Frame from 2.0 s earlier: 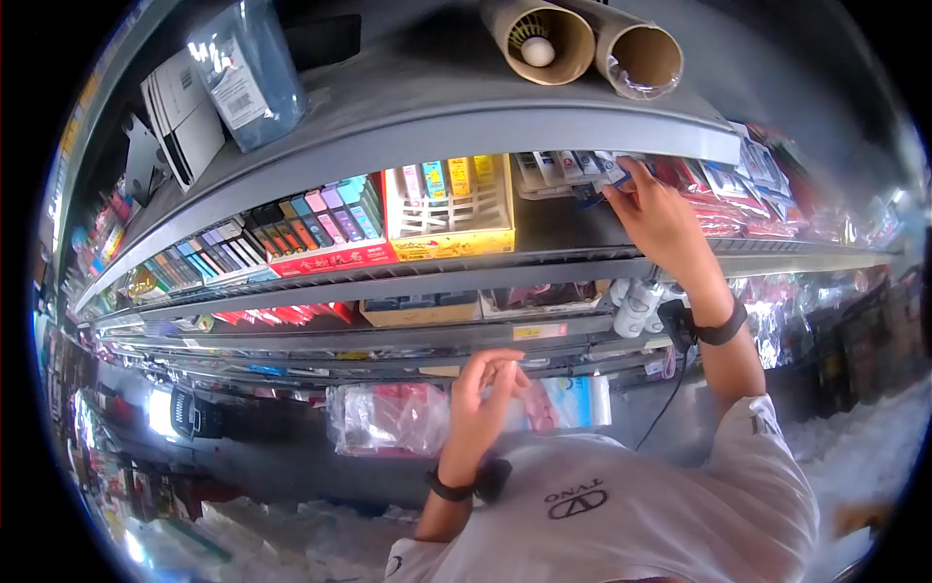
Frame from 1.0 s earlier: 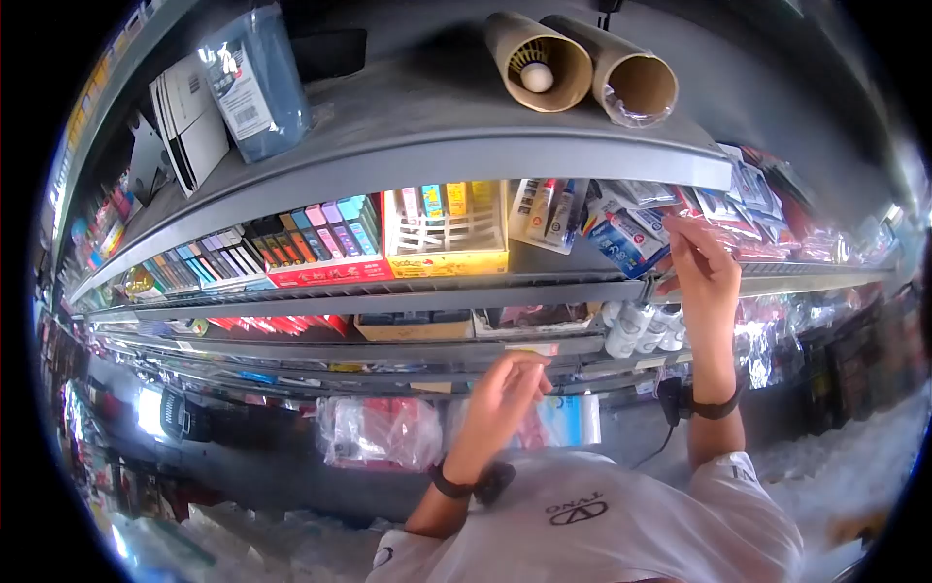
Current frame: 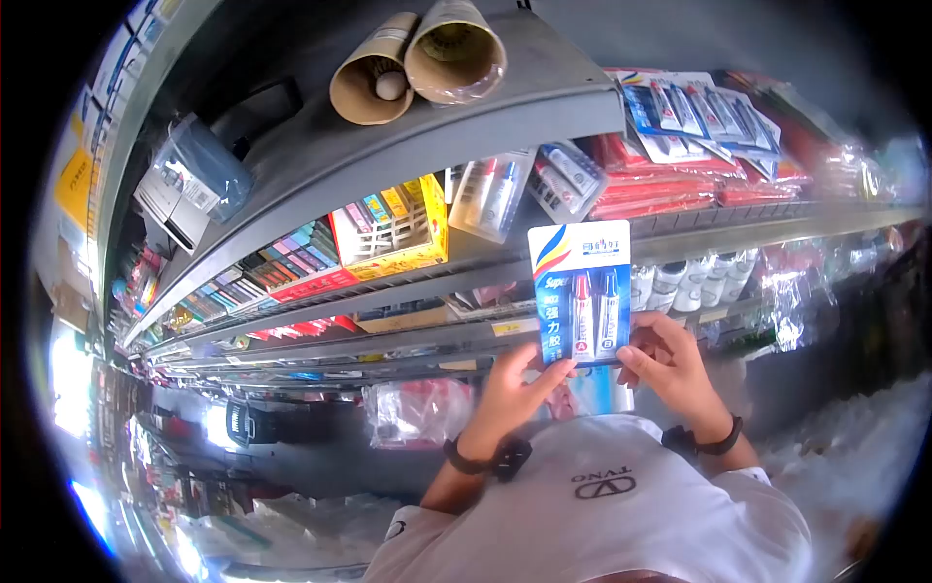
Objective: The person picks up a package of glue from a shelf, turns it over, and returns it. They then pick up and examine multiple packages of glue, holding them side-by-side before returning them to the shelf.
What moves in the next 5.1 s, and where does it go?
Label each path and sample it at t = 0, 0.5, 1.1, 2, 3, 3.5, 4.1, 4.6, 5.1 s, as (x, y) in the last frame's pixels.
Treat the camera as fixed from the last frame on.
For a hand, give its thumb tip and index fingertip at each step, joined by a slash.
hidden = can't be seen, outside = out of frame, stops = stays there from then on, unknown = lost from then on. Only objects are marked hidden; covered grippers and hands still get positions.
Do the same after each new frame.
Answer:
blue glue blister pack: (581, 293) (588, 301) (598, 310) (554, 311) (524, 306) (536, 314) (584, 292) (751, 125) (725, 107)
left hand: (569, 362)/(568, 348) (562, 366)/(565, 364) (565, 368)/(573, 364) (547, 353)/(571, 300) (482, 335)/(542, 291) (585, 376)/(534, 287) (550, 340)/(523, 301) (521, 353)/(522, 330) (533, 367)/(532, 340)
right hand: (623, 354)/(622, 327) (633, 363)/(631, 340) (634, 374)/(632, 355) (582, 415)/(582, 365) (583, 389)/(585, 368) (590, 380)/(612, 361) (645, 344)/(643, 343) (796, 178)/(779, 203) (773, 147)/(758, 160)

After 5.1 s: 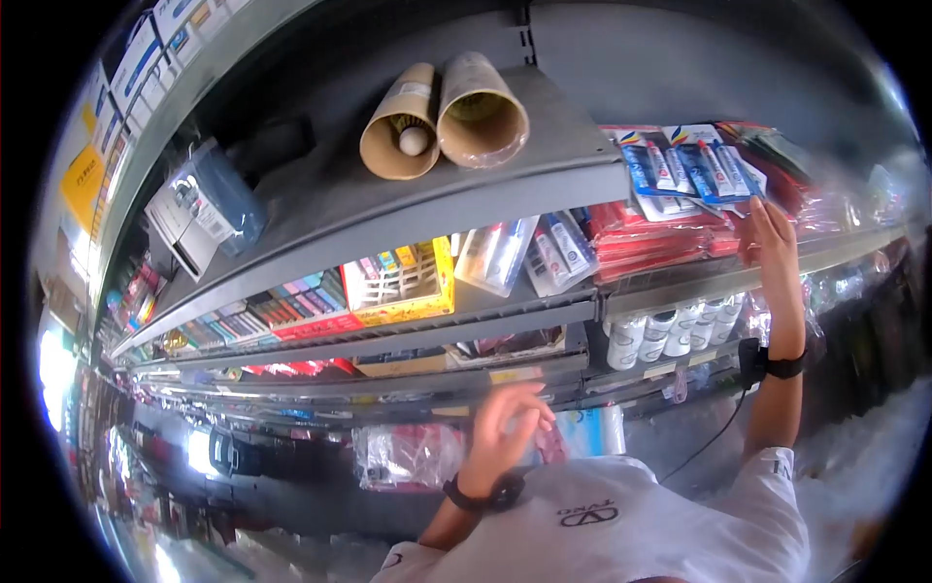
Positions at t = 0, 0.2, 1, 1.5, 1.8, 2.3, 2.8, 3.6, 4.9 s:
white glue blister pack: (561, 252) (561, 252) (561, 252) (583, 238) (621, 252) (598, 309) (557, 328) (560, 334) (576, 303)
left hand: (537, 411)/(536, 386) (534, 410)/(535, 388) (492, 404)/(497, 388) (505, 410)/(512, 395) (522, 403)/(532, 393) (583, 397)/(587, 380) (535, 390)/(540, 389) (541, 395)/(549, 393) (546, 395)/(530, 351)
right hand: (758, 199)/(745, 211) (752, 208)/(741, 233) (588, 260)/(607, 269) (619, 241)/(622, 258) (682, 260)/(671, 280) (669, 337)/(668, 351) (608, 372)/(604, 385) (605, 379)/(604, 392) (617, 360)/(615, 363)

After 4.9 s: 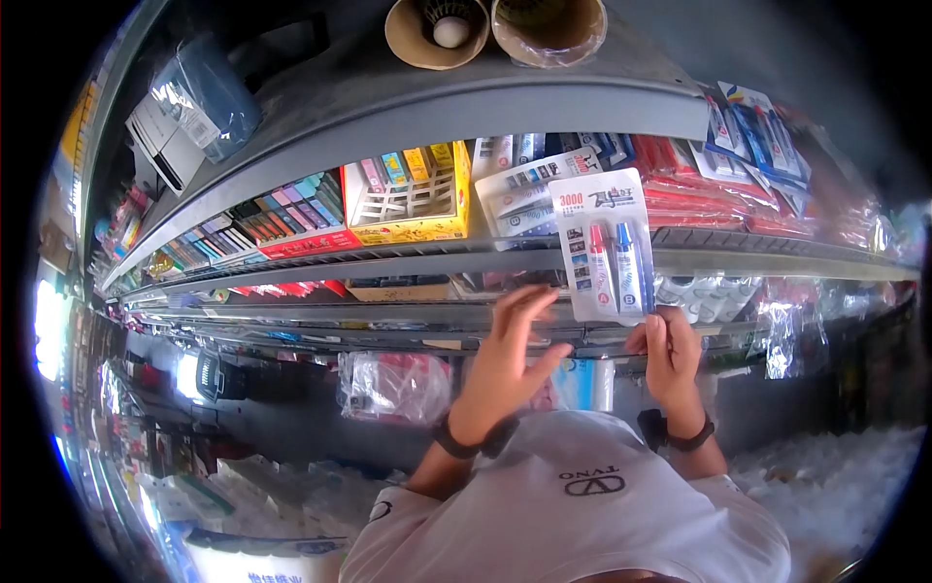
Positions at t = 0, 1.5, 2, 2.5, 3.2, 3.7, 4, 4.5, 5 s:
white glue blister pack: (606, 248) (601, 300) (598, 305) (600, 311) (599, 318) (608, 313) (605, 313) (640, 319) (626, 349)
left hand: (563, 347)/(552, 295) (566, 368)/(571, 367) (565, 367)/(571, 368) (567, 374)/(573, 373) (566, 383)/(573, 376) (575, 372)/(579, 355) (564, 359)/(560, 338) (599, 387)/(615, 355) (565, 366)/(559, 373)
right hand: (646, 321)/(641, 323) (630, 346)/(611, 344) (625, 351)/(606, 351) (627, 360)/(609, 360) (626, 368)/(610, 368) (631, 368)/(617, 366) (601, 368)/(605, 369) (631, 368)/(619, 356) (644, 396)/(632, 386)

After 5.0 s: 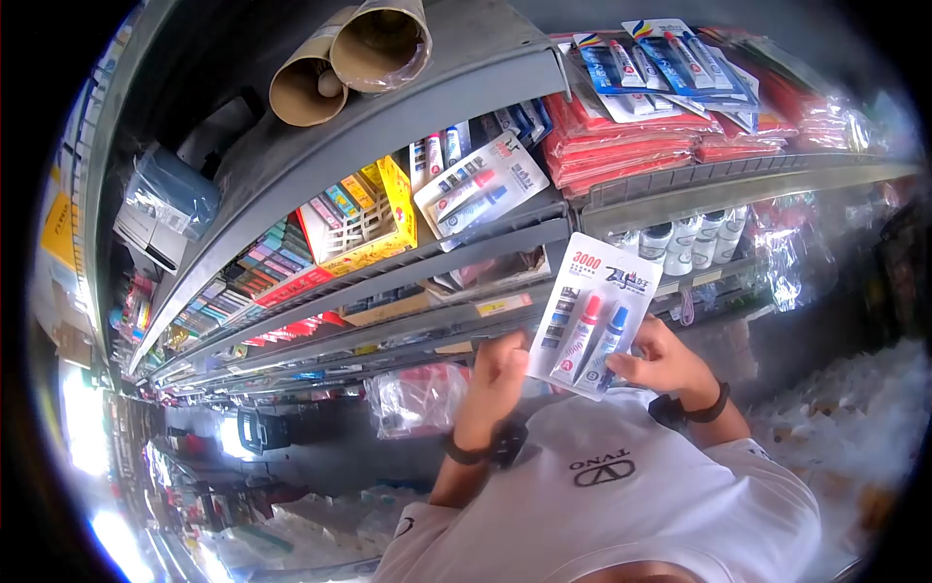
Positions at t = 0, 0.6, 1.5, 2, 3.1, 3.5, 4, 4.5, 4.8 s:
white glue blister pack: (593, 316) (543, 280) (589, 214) (771, 118) (763, 83) stops
white glue blister pack: (481, 189) (481, 189) (481, 189) (481, 189) (481, 189) (481, 189) (479, 188) (467, 184) (530, 254)
left hand: (525, 345)/(528, 353) (513, 326)/(512, 332) (512, 317)/(530, 327) (516, 315)/(528, 320) (472, 275)/(459, 256) (453, 299)/(455, 288) (464, 346)/(462, 331) (450, 346)/(448, 335) (445, 340)/(446, 329)
right hand: (608, 360)/(597, 352) (581, 353)/(586, 367) (636, 279)/(629, 292) (822, 181)/(801, 188) (815, 131)/(816, 143) (657, 228)/(658, 217) (509, 171)/(522, 148) (504, 190)/(525, 176) (556, 250)/(580, 243)

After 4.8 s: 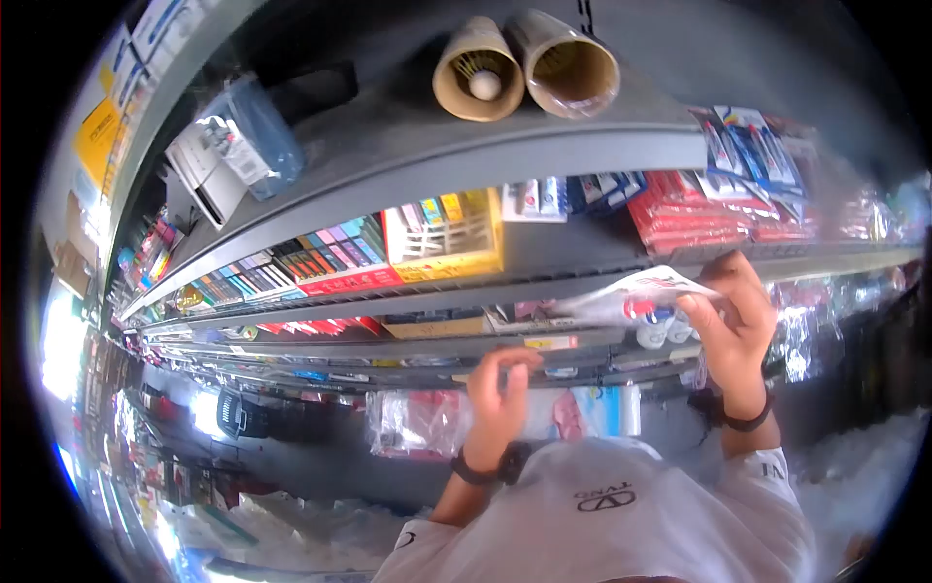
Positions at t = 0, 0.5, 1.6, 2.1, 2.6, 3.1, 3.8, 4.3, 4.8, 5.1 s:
white glue blister pack: (635, 297) (614, 348) (594, 334) (604, 338) (601, 337) (601, 336) (606, 346) (566, 353) (620, 317) (614, 323)
left hand: (527, 365)/(526, 356) (580, 376)/(577, 380) (576, 386)/(583, 370) (590, 380)/(599, 386) (588, 378)/(598, 378) (581, 380)/(589, 388) (606, 386)/(599, 379) (560, 362)/(579, 355) (598, 379)/(603, 388) (597, 383)/(590, 401)
right hand: (678, 297)/(695, 295) (655, 315)/(650, 317) (647, 365)/(645, 384) (654, 368)/(648, 386) (653, 366)/(646, 384) (652, 367)/(647, 386) (643, 386)/(660, 386) (630, 390)/(649, 386) (658, 360)/(644, 379) (651, 364)/(642, 387)

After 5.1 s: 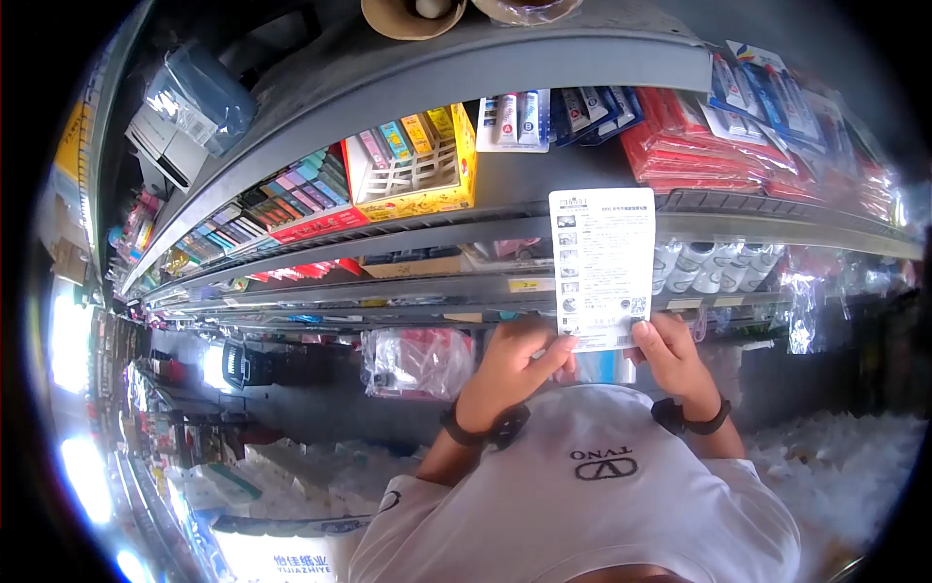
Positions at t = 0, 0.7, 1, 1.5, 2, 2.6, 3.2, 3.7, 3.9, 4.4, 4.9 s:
white glue blister pack: (601, 270) (601, 273) (600, 274) (600, 273) (631, 265) (571, 273) (569, 278) (575, 282) (587, 288) (696, 269) (879, 163)
left hand: (573, 340)/(565, 358) (572, 342)/(566, 362) (569, 343)/(565, 361) (569, 342)/(566, 360) (582, 347)/(578, 290) (558, 305)/(578, 305) (551, 306)/(570, 303) (571, 330)/(572, 317) (590, 336)/(585, 310) (655, 337)/(658, 326) (660, 339)/(683, 334)
right hand: (637, 323)/(628, 347) (633, 328)/(622, 350) (632, 330)/(620, 349) (632, 330)/(622, 351) (643, 347)/(663, 349) (587, 359)/(610, 344) (606, 340)/(625, 331) (630, 343)/(639, 336) (650, 348)/(665, 334) (726, 336)/(727, 330) (885, 203)/(874, 213)

